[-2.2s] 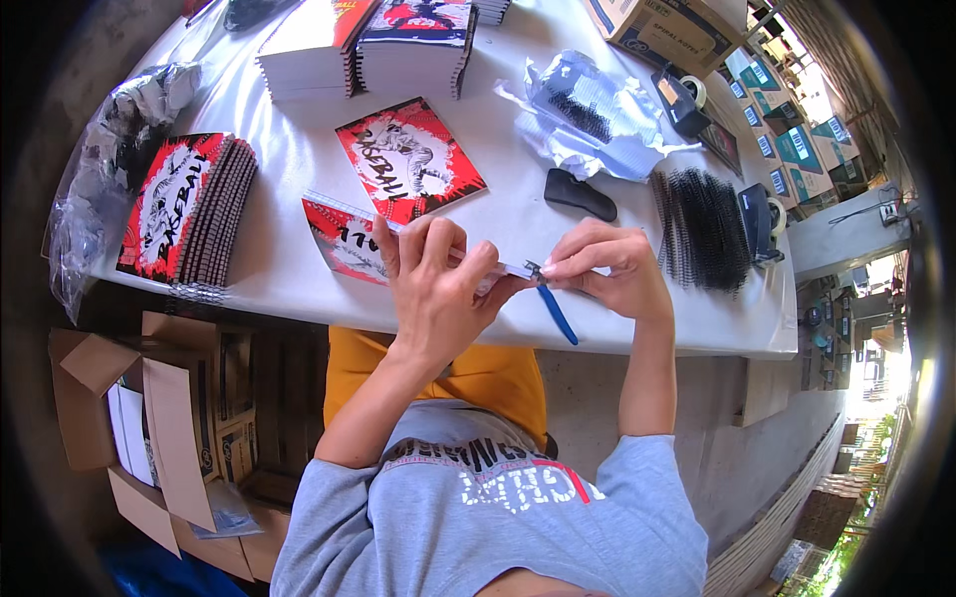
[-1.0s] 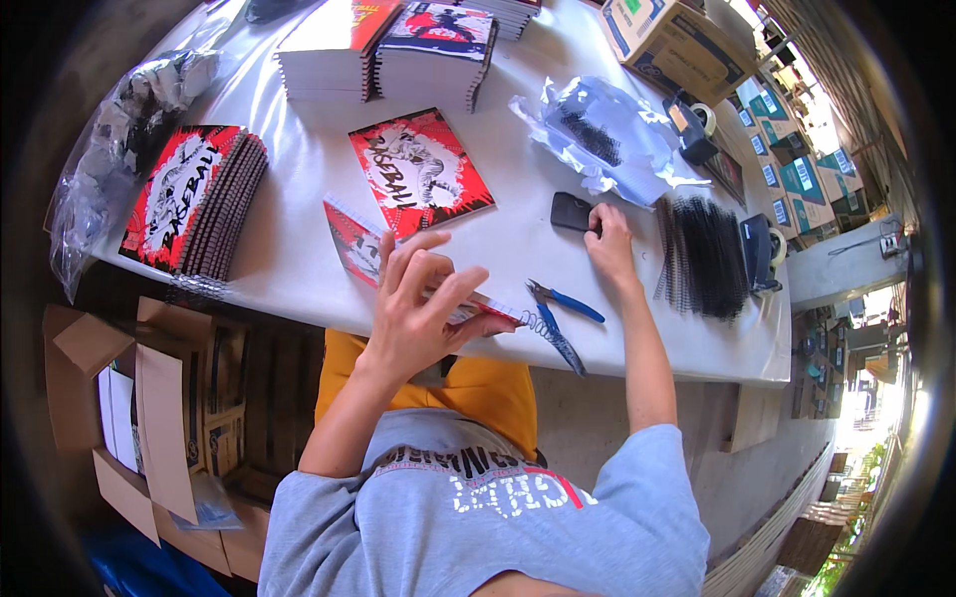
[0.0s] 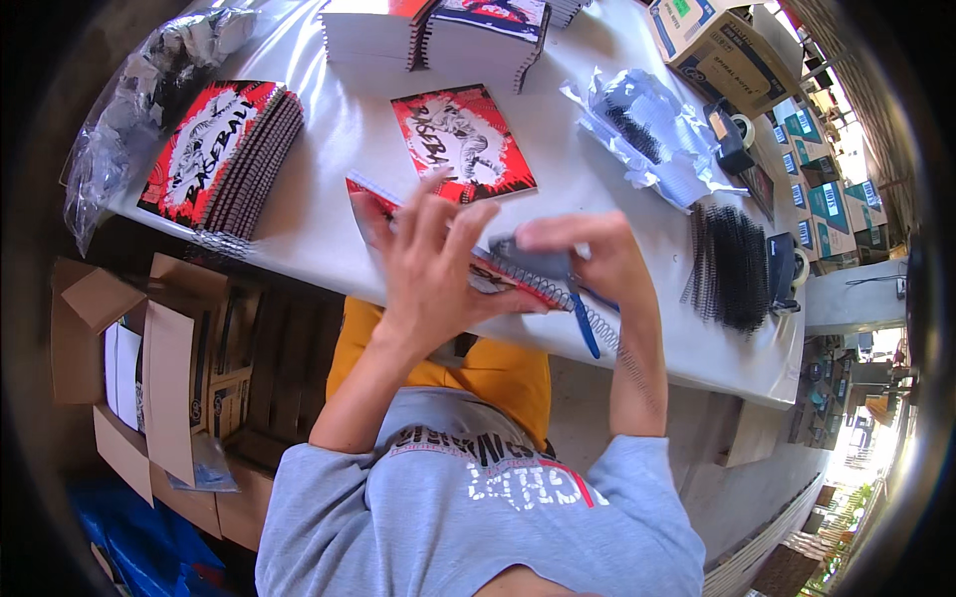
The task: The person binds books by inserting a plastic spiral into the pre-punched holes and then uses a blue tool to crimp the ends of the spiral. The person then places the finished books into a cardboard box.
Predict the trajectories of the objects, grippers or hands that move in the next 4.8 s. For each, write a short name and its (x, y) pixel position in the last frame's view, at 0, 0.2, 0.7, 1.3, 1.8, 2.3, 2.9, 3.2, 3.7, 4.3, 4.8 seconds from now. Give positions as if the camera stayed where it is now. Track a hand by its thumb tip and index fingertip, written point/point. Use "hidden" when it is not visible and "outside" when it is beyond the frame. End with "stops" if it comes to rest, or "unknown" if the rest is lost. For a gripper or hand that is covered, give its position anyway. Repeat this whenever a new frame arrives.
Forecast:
red baseball notebook: (456, 261) (451, 254) (494, 274) (496, 281) (503, 289) (508, 287) (501, 178) (498, 180) (450, 220) (164, 165) (212, 155)
black spiral coil: (586, 310) (590, 318) (561, 283) (554, 297) (534, 279) (522, 257) (521, 178) (519, 181) (465, 161) (134, 111) (184, 130)
black rubber pad tool: (532, 257) (533, 275) (500, 224) (535, 284) (453, 219) (596, 192) stops
blue-handled pliers: (586, 318) (586, 318) (586, 318) (586, 318) (586, 318) (586, 318) (565, 304) (526, 309) (598, 293) (611, 304) (611, 304)
left hand: (531, 292)/(491, 220) (484, 266)/(430, 228) (505, 273)/(442, 233) (500, 266)/(439, 197) (492, 267)/(410, 179) (455, 215)/(439, 207) (489, 234)/(480, 197) (480, 235)/(482, 204) (387, 200)/(366, 169) (91, 233)/(73, 239) (147, 196)/(159, 182)
right hand: (557, 249)/(531, 241) (537, 259)/(511, 245) (537, 227)/(509, 211) (530, 243)/(510, 230) (502, 224)/(460, 202) (614, 224)/(621, 193) (550, 328)/(571, 276) (508, 327)/(510, 269) (592, 304)/(608, 279) (285, 56)/(311, 18) (269, 83)/(282, 75)

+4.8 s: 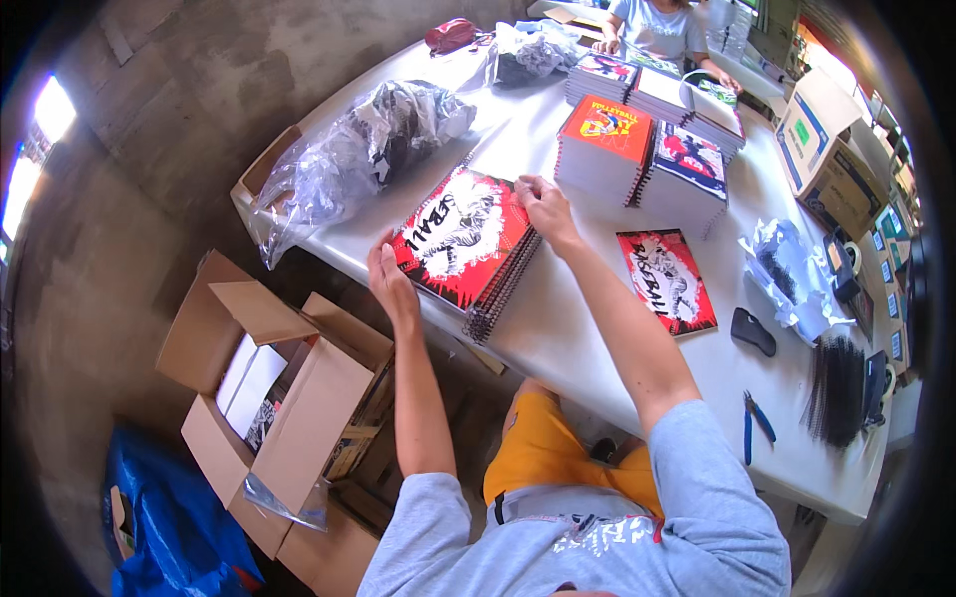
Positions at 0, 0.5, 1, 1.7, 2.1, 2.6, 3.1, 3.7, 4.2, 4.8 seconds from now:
red baseball notebook: (666, 281) (666, 281) (661, 291) (697, 358) (691, 364) (685, 362) (673, 358) (671, 358) (676, 353) (683, 355)
black spiral coil: hidden hidden hidden hidden (817, 386) (772, 405) (755, 396) (758, 396) (757, 403) (752, 393)
left hand: (382, 245)/(392, 236) (384, 313)/(373, 280) (643, 322)/(609, 297) (688, 346)/(698, 337) (697, 371)/(697, 355) (729, 403)/(718, 349) (726, 402)/(724, 366) (725, 396)/(723, 369) (733, 402)/(715, 381) (724, 386)/(708, 353)
right hand: (517, 186)/(523, 181) (647, 215)/(666, 200) (666, 262)/(676, 263) (811, 366)/(833, 358) (832, 360)/(833, 354) (769, 404)/(765, 382) (750, 402)/(757, 380) (749, 402)/(751, 387) (752, 407)/(750, 394) (754, 397)/(753, 372)

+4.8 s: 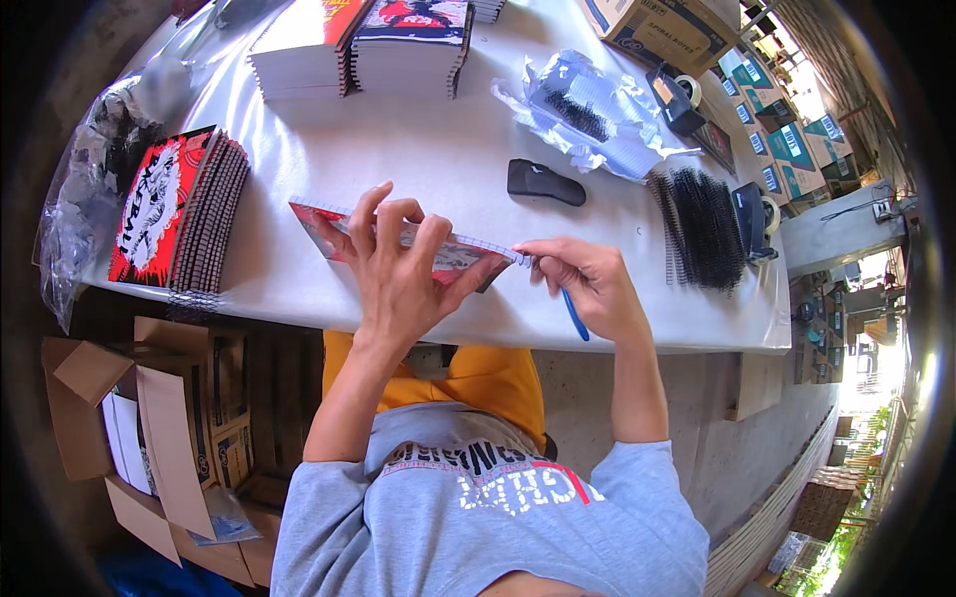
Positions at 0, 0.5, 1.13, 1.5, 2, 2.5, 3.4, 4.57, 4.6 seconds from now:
red baseball notebook: (403, 246) (397, 271) (395, 262) (376, 260) (399, 266) (433, 287) (449, 288) (432, 208) (432, 208)
black spiral coil: (538, 264) (546, 304) (543, 296) (500, 292) (536, 292) (509, 288) (460, 264) (439, 170) (438, 170)
black rubber pad tool: (545, 182) (574, 181) (507, 261) (525, 311) (478, 265) (438, 217) (400, 195) (507, 187) (507, 187)
blue-handled pliers: (574, 306) (574, 306) (574, 306) (574, 306) (574, 306) (574, 306) (574, 306) (478, 268) (474, 269)
left hand: (490, 265)/(442, 233) (488, 304)/(438, 260) (483, 293)/(431, 269) (483, 296)/(426, 244) (446, 283)/(377, 259) (437, 277)/(366, 241) (425, 268)/(337, 208) (389, 240)/(379, 202) (389, 241)/(379, 202)
right hand: (542, 267)/(527, 236) (564, 206)/(556, 176) (522, 271)/(512, 259) (510, 277)/(491, 283) (493, 252)/(464, 247) (466, 222)/(446, 206) (420, 212)/(389, 190) (463, 312)/(476, 237) (460, 310)/(470, 235)

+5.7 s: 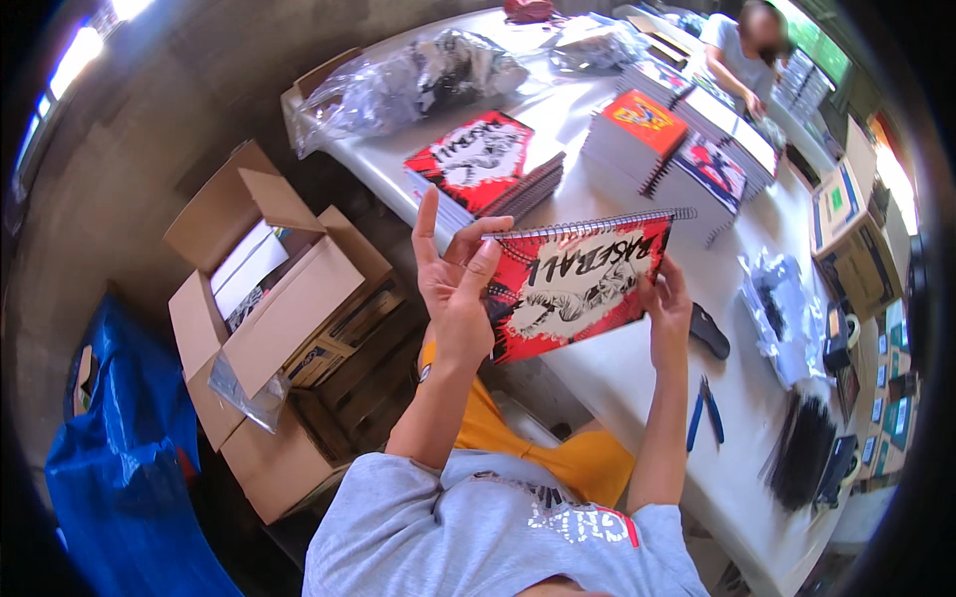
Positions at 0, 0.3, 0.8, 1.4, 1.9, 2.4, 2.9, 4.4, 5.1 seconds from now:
red baseball notebook: (575, 287) (474, 191) (469, 130) (542, 159) (554, 156) (541, 156) (516, 142) stops
black spiral coil: (590, 225) (488, 136) hidden hidden hidden hidden hidden hidden hidden
stack of black jiujitsu books: (248, 306) (248, 306) (248, 306) (248, 306) (248, 306) (248, 306) (248, 306) (283, 325) (274, 320)
left hand: (490, 241)/(431, 190) (398, 135)/(342, 85) (516, 41)/(553, 4) (458, 138)/(462, 138) (467, 143)/(468, 140) (453, 143)/(459, 147) (376, 232)/(363, 232) (285, 338)/(266, 325) (262, 328)/(247, 335)
right hand: (643, 279)/(657, 251) (554, 143)/(653, 40) (485, 68)/(508, 3) (585, 153)/(604, 139) (621, 124)/(608, 134) (618, 138)/(579, 132) (678, 136)/(671, 126) (321, 287)/(317, 304) (300, 274)/(305, 292)

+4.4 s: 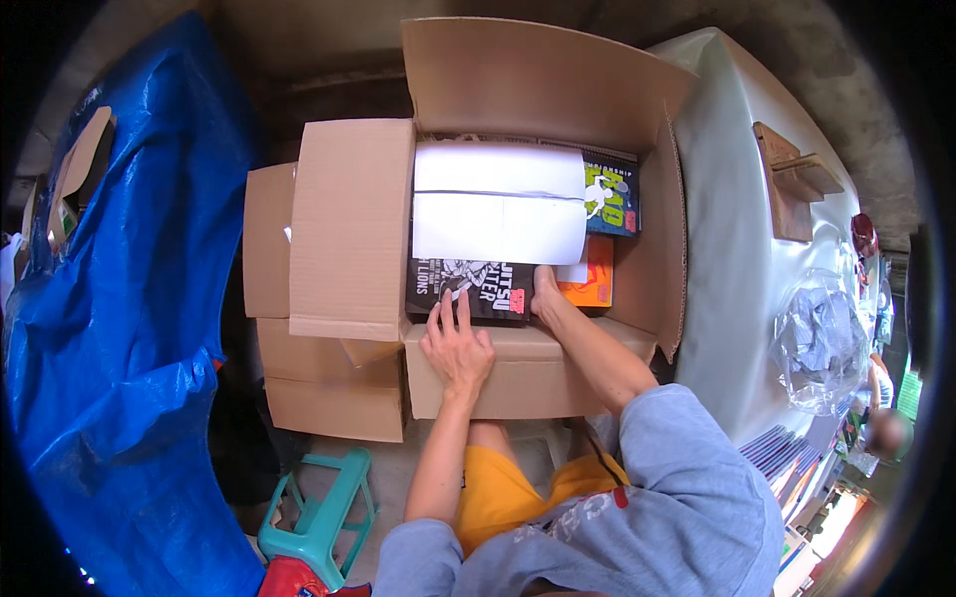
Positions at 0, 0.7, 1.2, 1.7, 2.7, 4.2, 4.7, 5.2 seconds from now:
stack of black jiujitsu books: (471, 284) (472, 280) (470, 280) (466, 280) (478, 284) (598, 437) (552, 441) (550, 414)
folded white paper sheet: (499, 201) (499, 201) (499, 201) (499, 201) (499, 201) (684, 373) (627, 369) (642, 352)
left hand: (474, 331)/(462, 292) (451, 286)/(418, 263) (455, 291)/(417, 253) (450, 290)/(405, 248) (451, 264)/(421, 250) (545, 400)/(523, 382) (539, 413)/(502, 400) (492, 386)/(472, 369)
right hand: (533, 252)/(509, 258) (539, 241)/(515, 246) (544, 244)/(515, 249) (517, 267)/(513, 262) (511, 266)/(494, 270) (693, 425)/(659, 424) (610, 403)/(584, 405) (624, 391)/(590, 394)

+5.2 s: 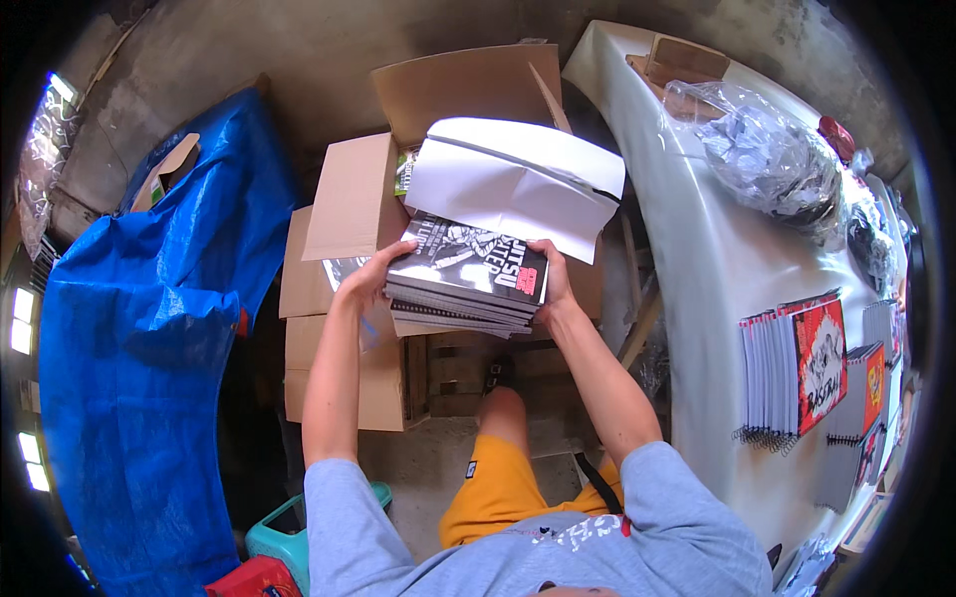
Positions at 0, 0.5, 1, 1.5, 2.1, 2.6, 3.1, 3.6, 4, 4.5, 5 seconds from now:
stack of black jiujitsu books: (468, 269) (451, 274) (458, 272) (456, 259) (463, 252) (462, 256) (463, 259) (484, 358) (557, 464) (647, 474) (729, 481)
folded white paper sheet: (515, 182) (499, 188) (511, 220) (356, 103) (335, 148) (388, 151) (412, 187) (435, 221) stops
left hand: (413, 243)/(416, 263) (398, 237)/(353, 189) (469, 196)/(435, 174) (344, 134)/(352, 122) (324, 168)/(310, 153) (360, 138)/(357, 143) (387, 225)/(420, 244) (416, 361)/(440, 355) (481, 454)/(504, 438) (621, 410)/(640, 406) (738, 420)/(726, 430)
right hand: (533, 238)/(502, 249) (513, 250)/(485, 256) (514, 248)/(486, 253) (504, 249)/(515, 239) (517, 245)/(516, 240) (514, 247)/(516, 240) (515, 253)/(516, 240) (537, 351)/(541, 325) (612, 487)/(631, 445) (679, 533)/(681, 496) (750, 522)/(742, 502)

